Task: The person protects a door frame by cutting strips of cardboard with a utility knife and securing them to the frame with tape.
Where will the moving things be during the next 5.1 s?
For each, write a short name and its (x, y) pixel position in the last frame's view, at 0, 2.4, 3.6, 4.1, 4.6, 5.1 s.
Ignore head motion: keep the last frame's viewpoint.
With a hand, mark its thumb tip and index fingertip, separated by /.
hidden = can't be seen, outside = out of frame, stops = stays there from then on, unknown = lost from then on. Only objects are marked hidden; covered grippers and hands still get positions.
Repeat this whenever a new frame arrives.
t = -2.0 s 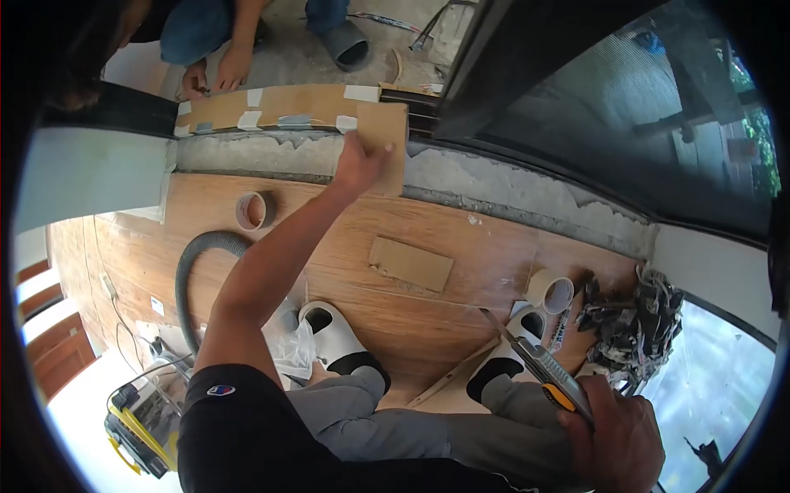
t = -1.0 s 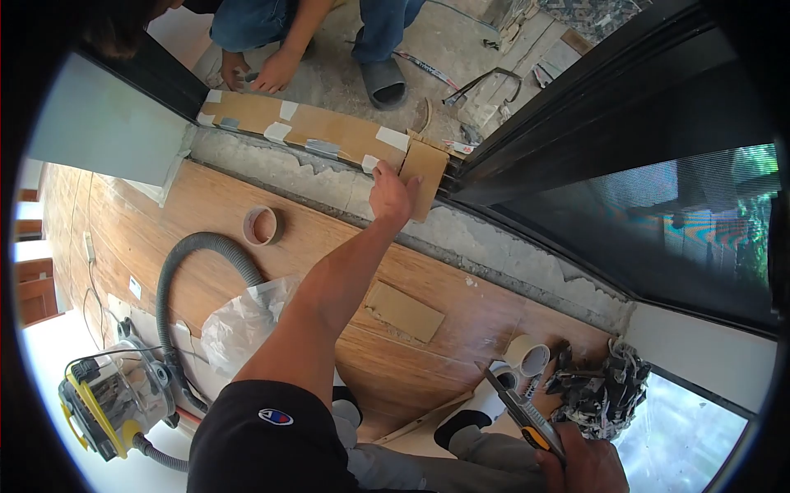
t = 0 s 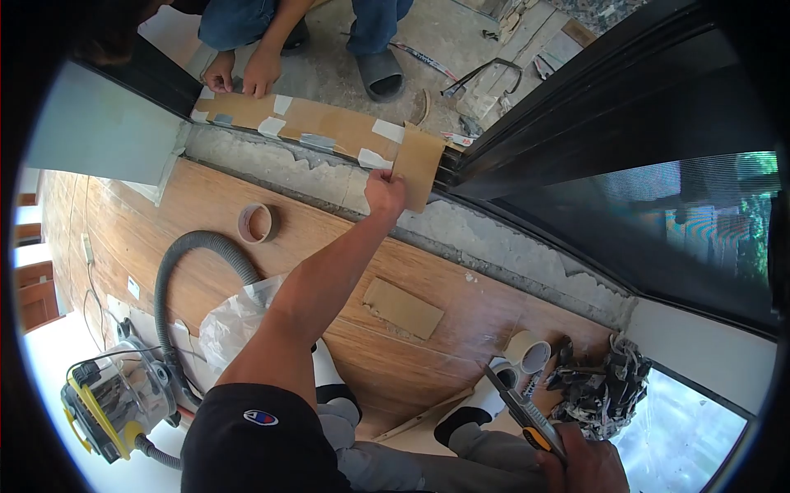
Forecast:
yellow and silver utility knife: (527, 417) (524, 417) (426, 253) (406, 238) stops
larger cardboard piece: (418, 164) (420, 168) (386, 223) (391, 218) stops
left hand: (402, 174)/(392, 173) (399, 177)/(395, 179) (366, 238)/(362, 237) (374, 237)/(365, 236) (375, 237)/(369, 236) (387, 252)/(370, 235)
right hand: (543, 456)/(558, 432) (539, 454)/(555, 429) (440, 274)/(454, 269) (418, 254)/(432, 248) stops

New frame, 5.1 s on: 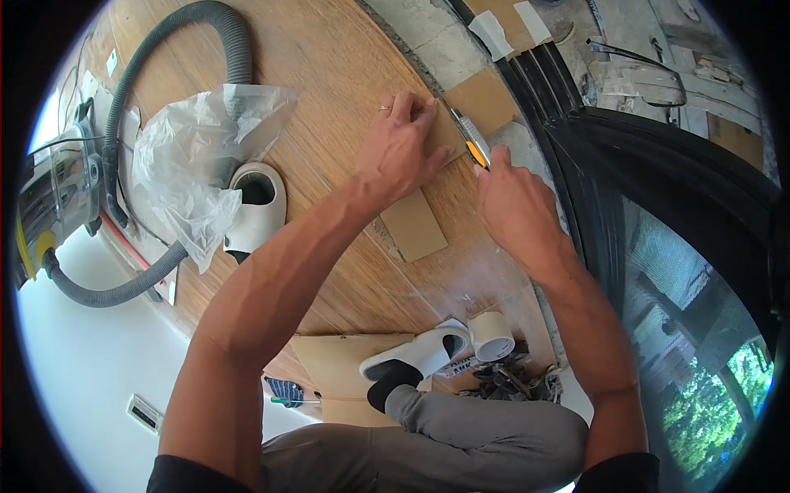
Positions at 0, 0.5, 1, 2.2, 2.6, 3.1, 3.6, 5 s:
yellow and silver utility knife: (473, 139) (474, 134) (482, 147) (498, 175) (493, 174) (498, 184) (550, 235) (511, 296)
larger cardboard piece: (475, 106) (477, 108) (476, 110) (479, 115) (479, 116) (484, 119) (491, 122) (534, 65)
left hand: (440, 138)/(434, 103) (445, 148)/(434, 105) (444, 146)/(431, 103) (445, 147)/(435, 106) (446, 147)/(436, 104) (446, 148)/(438, 107) (446, 144)/(441, 109) (515, 43)/(511, 36)
right hand: (482, 174)/(500, 174) (489, 166)/(504, 164) (496, 178)/(514, 179) (508, 204)/(522, 206) (507, 206)/(520, 206) (508, 215)/(520, 216) (528, 264)/(543, 262) (496, 319)/(520, 303)

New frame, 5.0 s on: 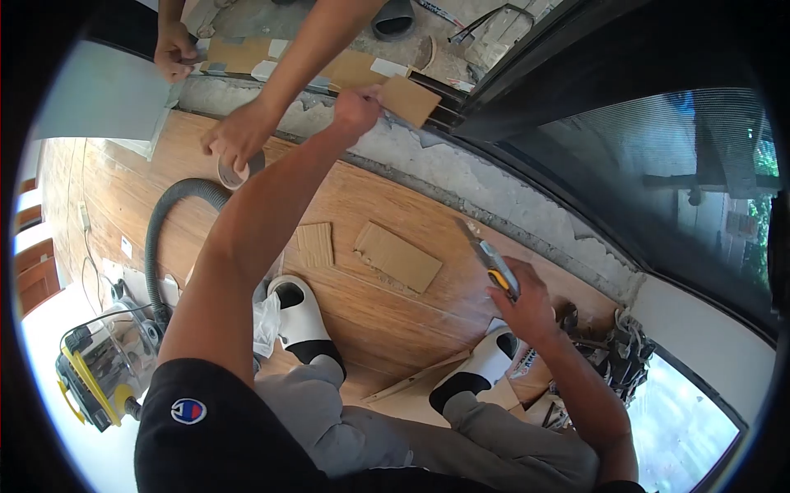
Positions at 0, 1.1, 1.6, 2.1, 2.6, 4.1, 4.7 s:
larger cardboard piece: (409, 100) (436, 85) (434, 84) (430, 86) (441, 90) (399, 106) (399, 106)
small cardboard piece: (315, 244) (315, 244) (315, 244) (315, 244) (315, 244) (323, 246) (335, 216)
left hand: (384, 97)/(381, 92) (447, 122)/(411, 75) (444, 124)/(407, 86) (406, 119)/(415, 64) (395, 117)/(430, 72) (322, 259)/(322, 218) (325, 240)/(334, 188)

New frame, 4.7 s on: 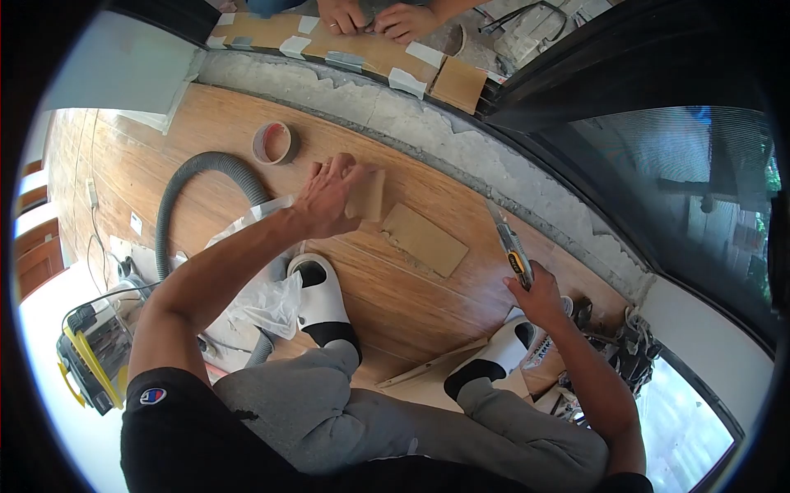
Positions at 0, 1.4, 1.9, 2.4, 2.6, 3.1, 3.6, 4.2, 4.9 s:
yellow and silver utility knife: (512, 251) (518, 246) (505, 245) (507, 245) (514, 246) (513, 241) (516, 249) (499, 240) (502, 240)
small cardboard piece: (367, 195) hidden (401, 190) (370, 210) (358, 218) (411, 108) (455, 75) (409, 168) (395, 170)
left hand: (355, 219)/(369, 165) (450, 108)/(461, 69) (374, 218)/(400, 168) (389, 214)/(396, 173) (346, 220)/(324, 182) (412, 124)/(408, 124) (474, 91)/(464, 88) (405, 175)/(403, 178) (391, 182)/(389, 190)
right hand: (508, 280)/(522, 272) (511, 274)/(521, 269) (500, 273)/(514, 269) (502, 274)/(515, 270) (507, 273)/(519, 270) (507, 268)/(519, 265) (509, 275)/(522, 271) (495, 267)/(510, 263) (498, 266)/(512, 261)

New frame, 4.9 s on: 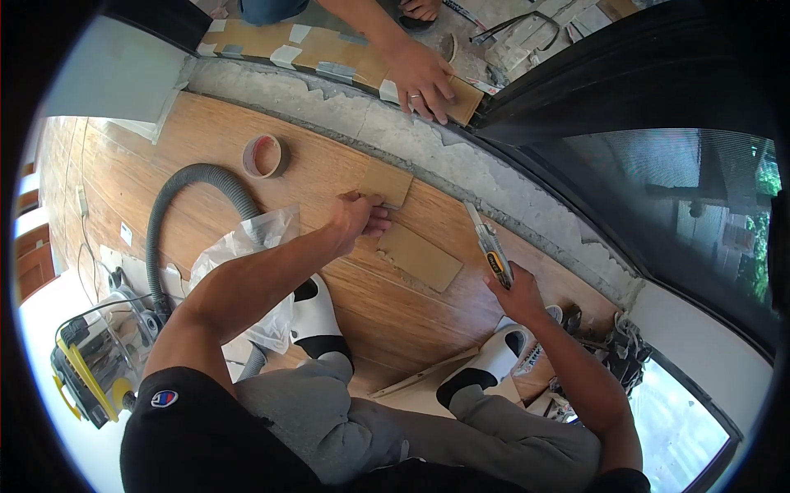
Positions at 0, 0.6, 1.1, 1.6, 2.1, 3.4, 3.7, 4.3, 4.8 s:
yellow and silver utility knife: (491, 253) (490, 254) (487, 256) (491, 254) (493, 255) (506, 257) stops
small cardboard piece: (385, 184) (391, 184) (393, 185) (402, 175) (401, 204) (396, 198) stops
left hand: (381, 197)/(379, 204) (386, 205)/(380, 194) (375, 206)/(391, 163) (392, 196)/(398, 150) (384, 221)/(411, 184) (443, 106)/(427, 99) (439, 102)/(430, 98) (441, 76)/(432, 55) (418, 118)/(443, 59)
right hand: (488, 278)/(502, 273) (487, 280)/(501, 275) (484, 281)/(498, 277) (487, 281)/(500, 275) (489, 282)/(503, 277) (501, 284)/(514, 281) stops

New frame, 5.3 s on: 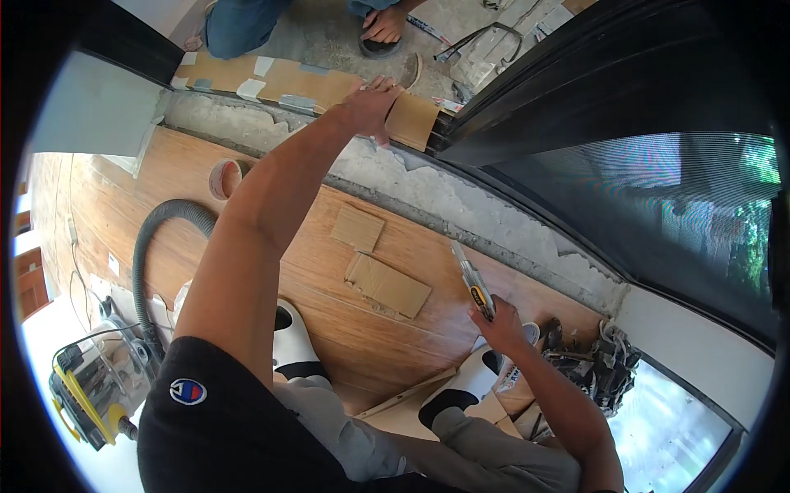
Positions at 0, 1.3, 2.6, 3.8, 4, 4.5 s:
yellow and silver utility knife: (475, 286) (475, 286) (465, 286) (450, 291) (456, 298) (466, 301)
left hand: (377, 146)/(398, 89) (377, 141)/(401, 91) (347, 247)/(355, 213) (417, 145)/(395, 117) stops
right hand: (471, 312)/(485, 304) (472, 312)/(486, 305) (461, 313)/(478, 306) (451, 318)/(463, 309) (457, 323)/(469, 315) (465, 324)/(476, 316)

